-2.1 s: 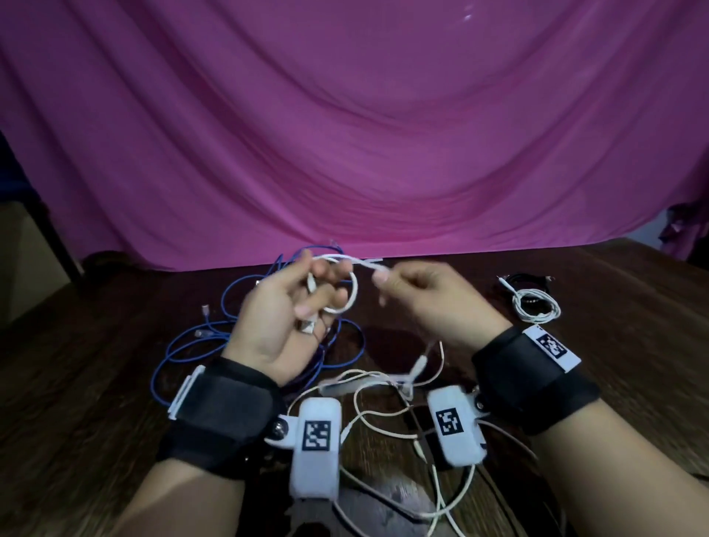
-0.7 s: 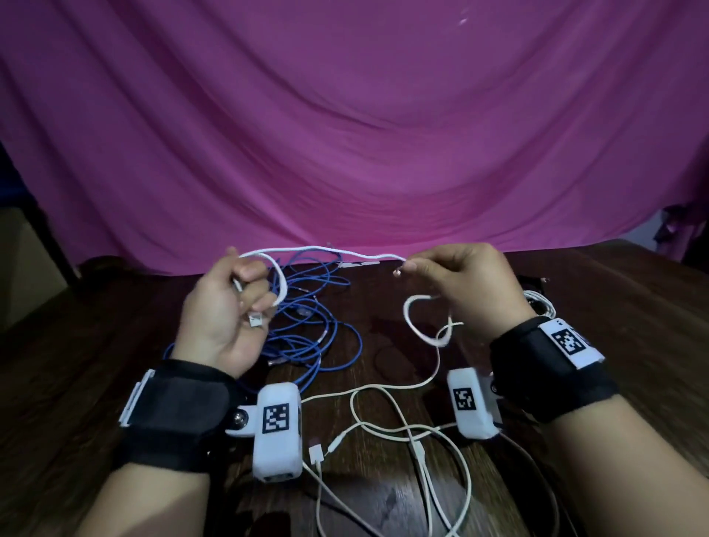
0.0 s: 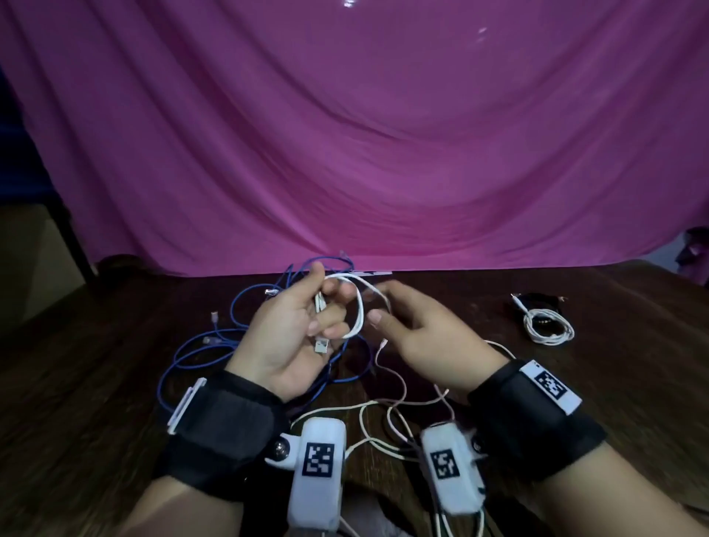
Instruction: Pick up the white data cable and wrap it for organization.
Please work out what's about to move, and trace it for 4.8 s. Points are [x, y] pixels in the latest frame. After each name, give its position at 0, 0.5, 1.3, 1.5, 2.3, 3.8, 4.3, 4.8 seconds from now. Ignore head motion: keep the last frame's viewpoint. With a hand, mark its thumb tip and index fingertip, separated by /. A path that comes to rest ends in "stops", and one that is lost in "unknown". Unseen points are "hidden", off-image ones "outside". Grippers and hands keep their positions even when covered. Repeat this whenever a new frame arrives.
white USB cable: [346, 303] [316, 327] [307, 307] [315, 325] [358, 300] [327, 297] [335, 285] [335, 282]
left hand: [321, 261]/[327, 287] [284, 272]/[303, 273] [274, 269]/[292, 269] [279, 273]/[294, 286] [334, 271]/[341, 291] [297, 266]/[314, 289] [304, 267]/[321, 281] [302, 269]/[323, 276]
right hand: [365, 317]/[358, 307] [331, 359]/[360, 381] [328, 360]/[337, 384] [333, 342]/[343, 369] [401, 292]/[399, 302] [394, 319]/[400, 326] [403, 280]/[403, 280] [372, 308]/[369, 300]

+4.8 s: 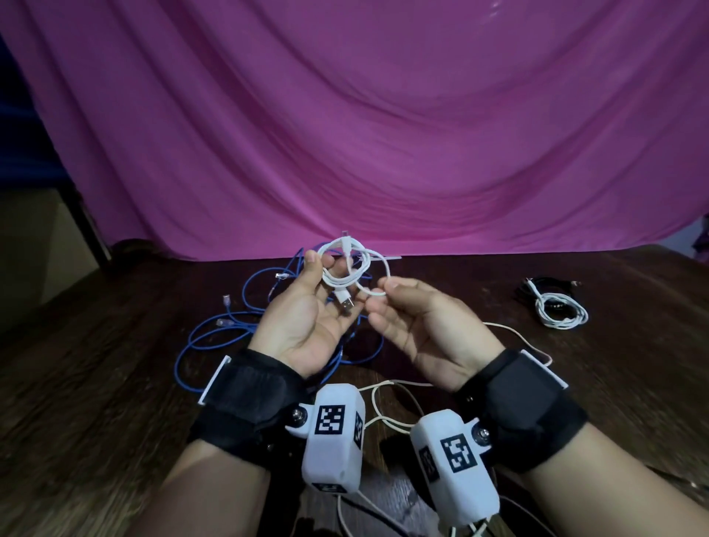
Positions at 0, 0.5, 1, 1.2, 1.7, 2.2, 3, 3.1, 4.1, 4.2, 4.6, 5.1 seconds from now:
white USB cable: [348, 264] [359, 304] [387, 327] [369, 323] [401, 336] [380, 327] [389, 325] [386, 325] [503, 282] [535, 294] [563, 312] [579, 311]
off-white USB cable: [388, 432] [388, 432] [388, 432] [388, 432] [388, 432] [388, 432] [388, 432] [388, 432] [388, 432] [388, 432] [388, 432] [439, 484]
left hand: [315, 251]/[336, 258] [337, 254]/[355, 280] [373, 273]/[382, 306] [362, 271]/[358, 297] [381, 271]/[381, 299] [366, 266]/[355, 291] [363, 263]/[358, 288] [362, 259]/[357, 287] [409, 336]/[401, 339] [423, 367]/[417, 360] [420, 417]/[423, 392] [402, 414]/[396, 398]
right hand: [386, 289]/[382, 282] [339, 316]/[349, 285] [417, 251]/[423, 251] [410, 266]/[415, 266] [387, 293]/[393, 301] [366, 309]/[363, 304] [372, 306]/[372, 303] [372, 297]/[369, 307] [497, 269]/[498, 274] [527, 284]/[529, 290] [530, 326]/[517, 311] [484, 359]/[477, 346]

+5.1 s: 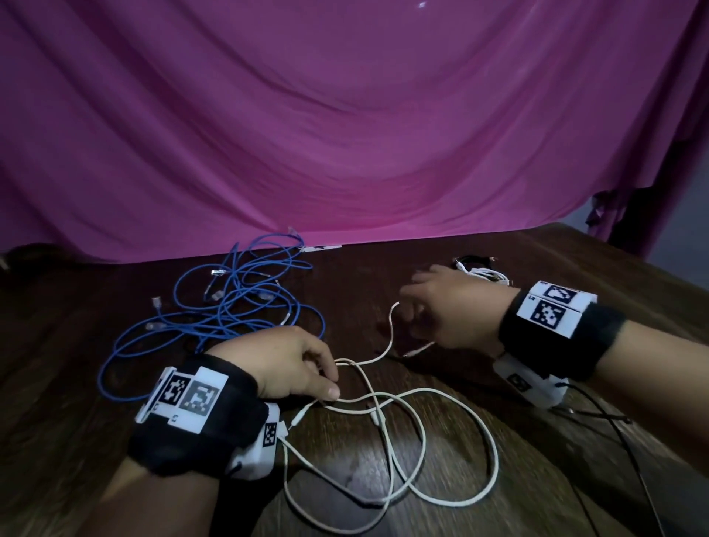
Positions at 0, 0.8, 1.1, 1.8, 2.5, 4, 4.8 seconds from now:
off-white USB cable: [352, 437] [356, 285] [318, 284] [310, 296] [307, 253] [349, 194] [356, 208]
off-white USB cable: [415, 393] [393, 314] [363, 397] stops
left hand: [342, 392]/[336, 378] [325, 257]/[343, 295] [260, 229]/[280, 261] [317, 275]/[325, 294] [288, 264]/[307, 269] [282, 264]/[293, 290] [283, 268]/[295, 285]
right hand: [414, 333]/[409, 322] [376, 249]/[376, 251] [367, 237]/[367, 235] [378, 202]/[382, 224] [358, 222]/[351, 221] [429, 219]/[435, 194] [397, 206]/[389, 217]

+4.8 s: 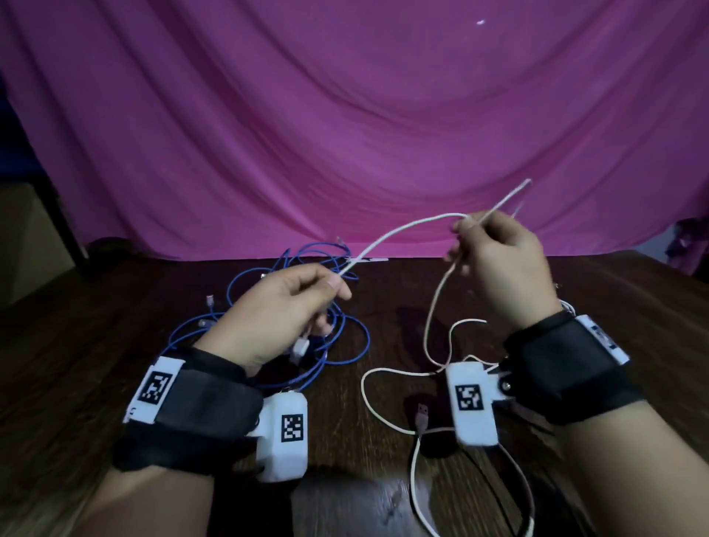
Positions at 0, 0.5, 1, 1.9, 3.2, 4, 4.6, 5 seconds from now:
off-white USB cable: [432, 221] [343, 336] [373, 287] [389, 348] [397, 319] [367, 301] [361, 296] [325, 291]
left hand: [337, 278]/[348, 297] [280, 222]/[306, 239] [338, 278]/[320, 307] [376, 277]/[396, 280] [388, 268]/[399, 256] [356, 294]/[373, 287] [344, 246]/[357, 267] [277, 242]/[283, 244]
right hand: [461, 222]/[451, 233] [368, 359]/[372, 368] [379, 274]/[385, 268] [386, 264]/[384, 284] [386, 246]/[394, 259] [370, 260]/[383, 276] [378, 253]/[386, 277] [331, 347]/[350, 364]

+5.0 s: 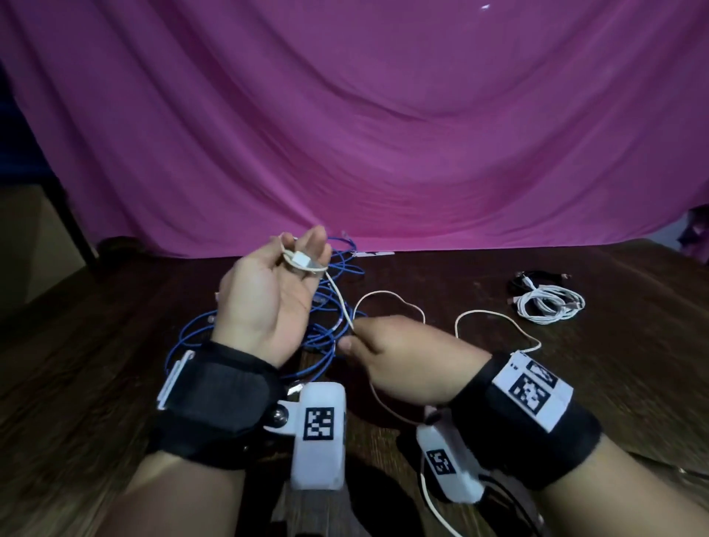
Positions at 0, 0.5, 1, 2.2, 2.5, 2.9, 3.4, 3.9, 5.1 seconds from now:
off-white USB cable: [332, 286] [356, 282] [313, 273] [308, 271] [344, 285] [368, 295] [376, 283] [378, 280] [354, 275]
left hand: [284, 238]/[290, 239] [351, 262]/[367, 288] [279, 231]/[292, 236] [277, 235]/[288, 234] [333, 255]/[345, 275] [359, 267]/[365, 286] [362, 260]/[380, 284] [362, 253]/[379, 271] [333, 249]/[345, 264]
right hand: [340, 341]/[358, 357] [370, 266]/[383, 280] [358, 308]/[370, 337] [342, 320]/[345, 344] [359, 279]/[362, 306] [395, 265]/[393, 273] [389, 276]/[375, 275] [390, 268]/[377, 263] [387, 257]/[405, 280]

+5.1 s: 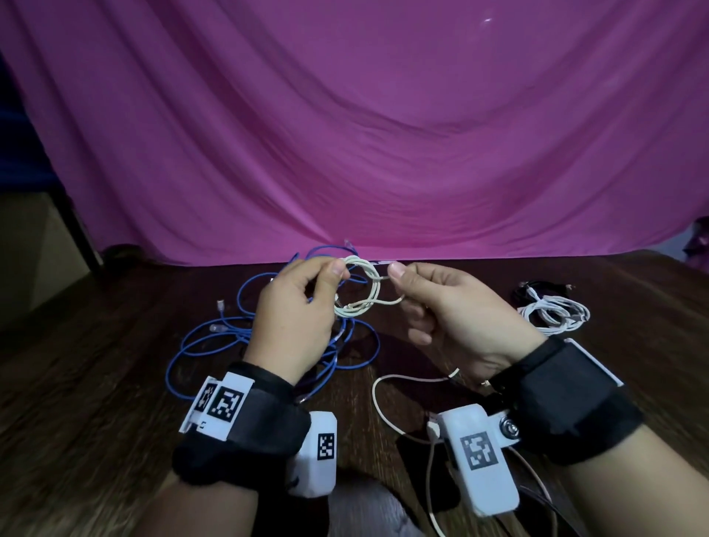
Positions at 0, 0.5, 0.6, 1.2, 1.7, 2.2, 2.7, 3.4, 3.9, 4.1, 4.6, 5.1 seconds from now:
off-white USB cable: [357, 287] [354, 280] [356, 276] [383, 269] [381, 273] [393, 287] [379, 265] [381, 264] [384, 270] [382, 272] [481, 286] [531, 319]
off-white USB cable: [432, 441] [432, 441] [432, 441] [432, 441] [432, 441] [432, 441] [432, 441] [432, 441] [432, 441] [432, 441] [432, 441] [483, 445]
left hand: [336, 260]/[348, 275] [331, 254]/[343, 263] [333, 252]/[348, 262] [360, 262]/[374, 259] [355, 256]/[368, 252] [367, 267]/[383, 272] [363, 257]/[370, 259] [350, 256]/[360, 260] [350, 253]/[367, 255] [351, 258]/[366, 254] [391, 336]/[389, 347] [406, 401]/[399, 389]
right hand: [390, 268]/[409, 292] [383, 285]/[394, 304] [391, 285]/[394, 291] [392, 269]/[391, 251] [396, 279]/[379, 263] [399, 293]/[381, 276] [393, 275]/[385, 292] [387, 274]/[379, 266] [379, 292]/[380, 281] [376, 289]/[375, 281] [482, 271]/[489, 271] [515, 318]/[520, 313]

